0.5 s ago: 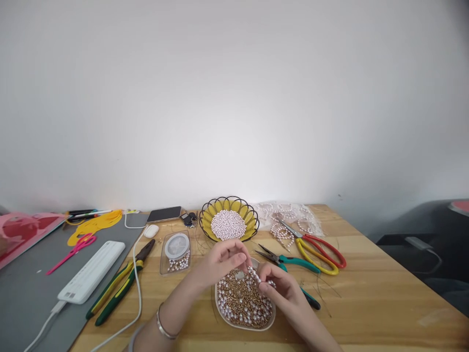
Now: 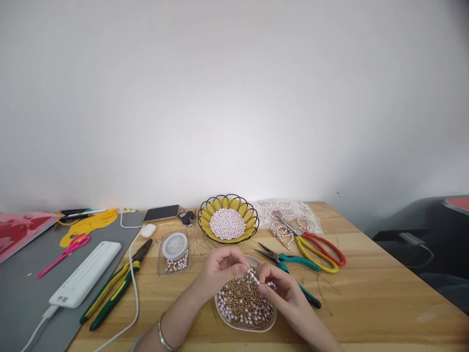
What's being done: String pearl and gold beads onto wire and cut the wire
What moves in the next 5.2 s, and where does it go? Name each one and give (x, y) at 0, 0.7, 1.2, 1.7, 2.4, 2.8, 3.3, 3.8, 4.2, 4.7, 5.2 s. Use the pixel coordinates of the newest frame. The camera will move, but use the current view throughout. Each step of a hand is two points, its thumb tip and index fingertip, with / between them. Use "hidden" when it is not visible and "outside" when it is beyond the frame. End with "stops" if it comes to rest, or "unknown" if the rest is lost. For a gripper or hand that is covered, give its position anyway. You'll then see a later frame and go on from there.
wire strand of pearl and gold beads: (256, 280) (256, 278) (255, 279) (246, 276) (249, 279) (248, 277) (248, 271) stops
left hand: (248, 269)/(248, 271) (246, 262)/(241, 269) (247, 258)/(240, 266) (246, 257)/(240, 264) (249, 260)/(243, 264) (247, 256)/(243, 262) (244, 252)/(240, 257) (247, 256)/(242, 258) (248, 257)/(244, 261) (248, 258)/(244, 265) (245, 254)/(241, 260)
right hand: (257, 282)/(262, 293) (258, 281)/(262, 290) (260, 271)/(261, 279) (241, 266)/(246, 274) (244, 265)/(247, 272) (246, 264)/(247, 270) (250, 257)/(250, 264) (249, 257)/(250, 263) (245, 261)/(248, 266) (243, 264)/(246, 270) (243, 265)/(247, 273)

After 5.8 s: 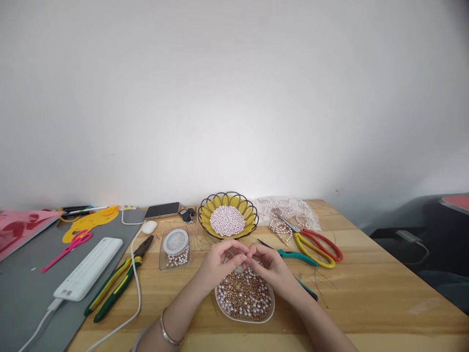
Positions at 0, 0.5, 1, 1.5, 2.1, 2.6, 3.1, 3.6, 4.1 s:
wire strand of pearl and gold beads: (248, 269) (254, 268) (256, 268) (256, 268) (258, 278) (257, 277) (256, 277) (255, 268) (256, 265)
left hand: (247, 255)/(247, 256) (249, 292)/(250, 282) (252, 290)/(249, 287) (244, 266)/(250, 269) (244, 252)/(240, 250) (244, 255)/(243, 254) (245, 256)/(244, 252) (240, 255)/(243, 261) (245, 291)/(245, 289)
right hand: (244, 257)/(248, 265) (250, 249)/(253, 258) (253, 246)/(256, 257) (254, 248)/(258, 260) (253, 267)/(262, 276) (251, 266)/(260, 275) (248, 265)/(257, 274) (253, 253)/(253, 261) (256, 247)/(256, 255)

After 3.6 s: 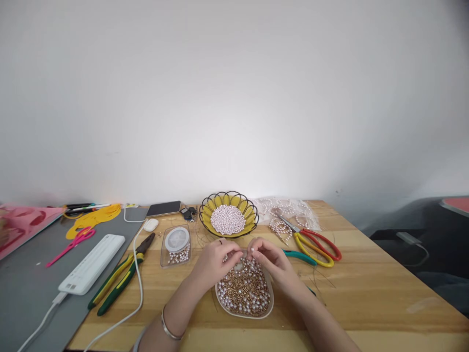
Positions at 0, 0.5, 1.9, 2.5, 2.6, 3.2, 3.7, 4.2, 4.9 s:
wire strand of pearl and gold beads: (254, 265) (256, 263) (256, 262) (258, 273) (258, 273) (257, 274) (257, 274) (258, 266) (259, 265)
left hand: (240, 253)/(243, 259) (245, 288)/(244, 286) (250, 277)/(248, 277) (244, 253)/(240, 244) (244, 253)/(239, 245) (245, 255)/(239, 246) (246, 259)/(242, 249) (248, 270)/(252, 272) (246, 289)/(255, 292)
right hand: (253, 250)/(253, 259) (256, 245)/(256, 253) (255, 246)/(256, 255) (253, 263)/(261, 272) (253, 264)/(261, 272) (251, 266)/(259, 272) (251, 266)/(258, 273) (257, 252)/(258, 262) (257, 250)/(259, 260)

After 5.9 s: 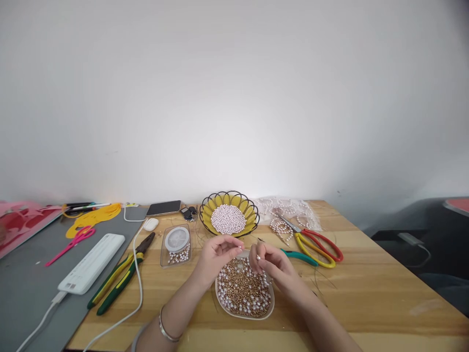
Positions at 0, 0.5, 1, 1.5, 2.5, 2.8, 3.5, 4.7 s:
left hand: (243, 250)/(240, 247) (246, 252)/(244, 248) (246, 254)/(248, 253) (246, 254)/(247, 255) (246, 251)/(242, 251) (246, 252)/(240, 254) (246, 253)/(244, 250) (246, 254)/(245, 254)
right hand: (258, 259)/(264, 269) (253, 265)/(262, 272) (252, 264)/(261, 272) (250, 267)/(261, 274) (249, 264)/(259, 272) (249, 264)/(257, 271) (247, 263)/(257, 270) (252, 266)/(256, 273)

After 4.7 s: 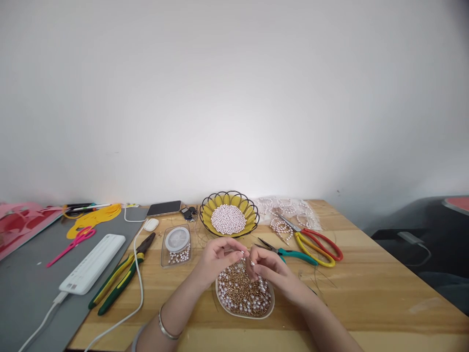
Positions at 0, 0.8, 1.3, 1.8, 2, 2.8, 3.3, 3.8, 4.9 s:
wire strand of pearl and gold beads: (257, 275) (255, 276) (252, 272) (251, 271) (253, 267) (255, 262) (261, 270) (257, 274) (252, 274)
left hand: (246, 253)/(245, 253) (246, 258)/(245, 257) (247, 261)/(247, 261) (245, 254)/(249, 249) (238, 242)/(243, 255) (243, 278)/(247, 281) (243, 250)/(240, 250) (244, 251)/(243, 251) (244, 249)/(241, 255)
right hand: (252, 265)/(256, 272) (250, 268)/(251, 273) (247, 266)/(250, 272) (249, 262)/(251, 269) (252, 256)/(252, 264) (256, 248)/(256, 257) (255, 258)/(261, 268) (254, 265)/(260, 273) (249, 266)/(253, 272)

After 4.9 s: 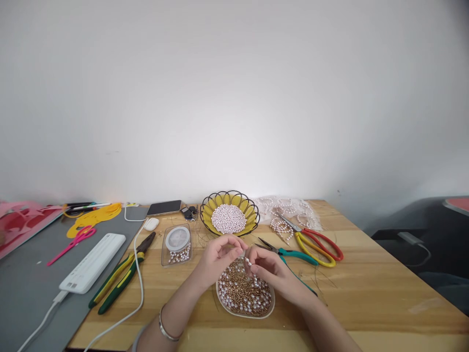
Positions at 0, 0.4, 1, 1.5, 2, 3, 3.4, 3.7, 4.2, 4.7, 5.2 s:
wire strand of pearl and gold beads: (253, 274) (252, 272) (259, 266) (261, 266) (258, 272) (257, 272) (257, 272) (258, 272) (261, 268) (262, 266) (264, 264)
left hand: (244, 249)/(241, 255) (240, 244)/(240, 250) (253, 289)/(256, 290) (243, 251)/(243, 250) (241, 249)/(240, 246) (242, 248)/(241, 246) (242, 248)/(240, 246) (243, 250)/(237, 250) (240, 253)/(241, 254) (260, 295)/(268, 294) (251, 263)/(256, 265)
right hand: (249, 266)/(254, 272) (249, 262)/(253, 269) (258, 252)/(259, 261) (258, 252)/(259, 263) (251, 261)/(256, 270) (250, 262)/(257, 269) (252, 261)/(257, 270) (252, 262)/(257, 269) (256, 255)/(260, 266) (258, 251)/(263, 262) (259, 250)/(264, 261)

